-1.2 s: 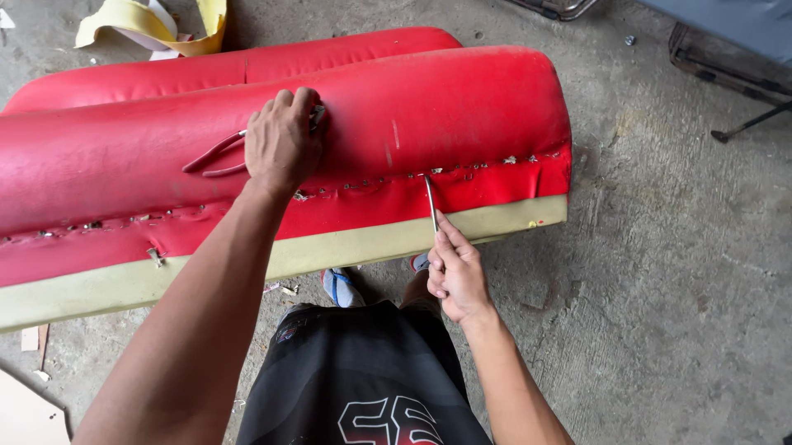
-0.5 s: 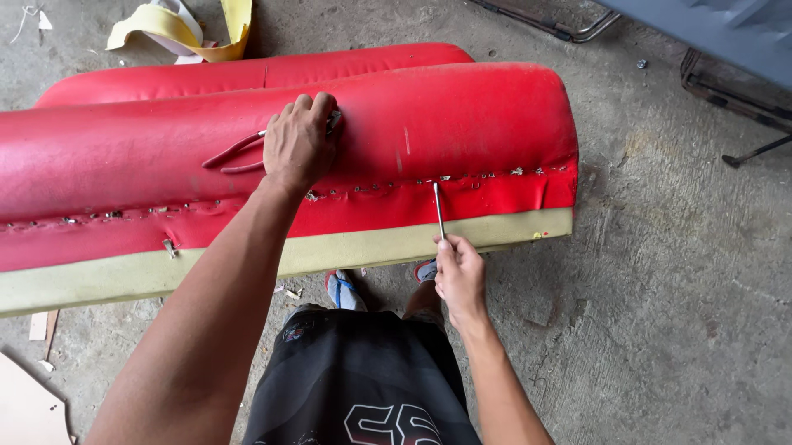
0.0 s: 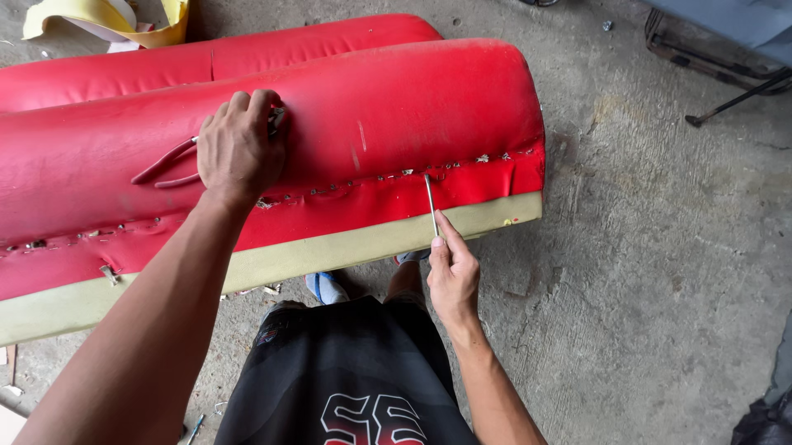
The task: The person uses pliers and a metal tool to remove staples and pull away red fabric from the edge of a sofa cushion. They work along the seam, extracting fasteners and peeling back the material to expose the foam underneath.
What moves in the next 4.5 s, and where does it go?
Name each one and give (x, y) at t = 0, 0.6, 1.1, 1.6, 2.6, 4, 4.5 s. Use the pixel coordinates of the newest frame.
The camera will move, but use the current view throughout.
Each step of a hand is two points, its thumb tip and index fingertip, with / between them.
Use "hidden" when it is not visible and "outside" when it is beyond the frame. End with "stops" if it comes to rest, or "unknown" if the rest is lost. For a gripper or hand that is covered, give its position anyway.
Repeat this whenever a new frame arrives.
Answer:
red-handled pliers: (205, 147) (205, 149) (204, 148) (203, 147) (203, 148) (298, 300) (330, 303)
thin metal prying tool: (433, 215) (431, 215) (426, 216) (424, 214) (440, 212) (435, 209) (400, 211)
left hand: (284, 118)/(273, 107) (283, 116)/(272, 108) (280, 121)/(273, 109) (280, 122)/(273, 107) (280, 119)/(271, 109) (322, 228)/(330, 237) (338, 293)/(346, 279)
right hand: (435, 239)/(436, 213) (434, 237)/(436, 211) (426, 239)/(431, 211) (422, 237)/(425, 213) (440, 237)/(443, 209) (435, 230)/(440, 205) (404, 234)/(405, 208)

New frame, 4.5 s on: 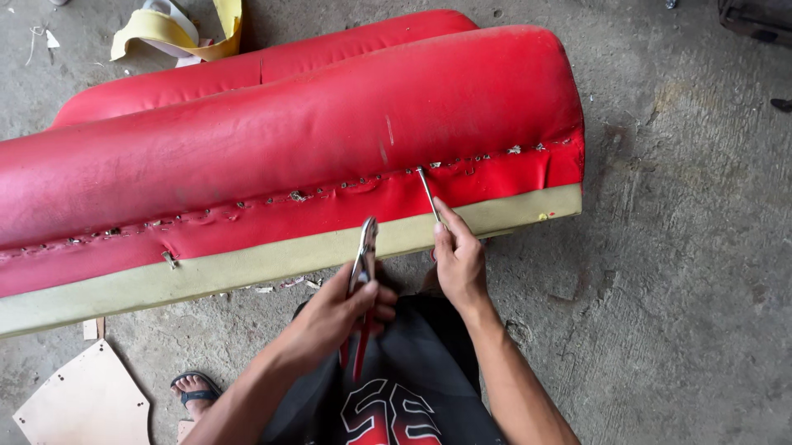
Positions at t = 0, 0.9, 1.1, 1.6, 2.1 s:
red-handled pliers: (361, 294) (394, 234) (395, 236) (384, 217) (415, 232)
thin metal prying tool: (432, 205) (477, 249) (472, 247) (461, 249) (470, 245)
left hand: (369, 285)/(378, 272) (405, 211)/(410, 221) (407, 211)/(414, 221) (399, 181)/(405, 200) (416, 235)/(411, 229)
right hand: (436, 228)/(438, 202) (478, 271)/(484, 245) (474, 271)/(478, 243) (465, 275)/(469, 248) (471, 275)/(478, 247)

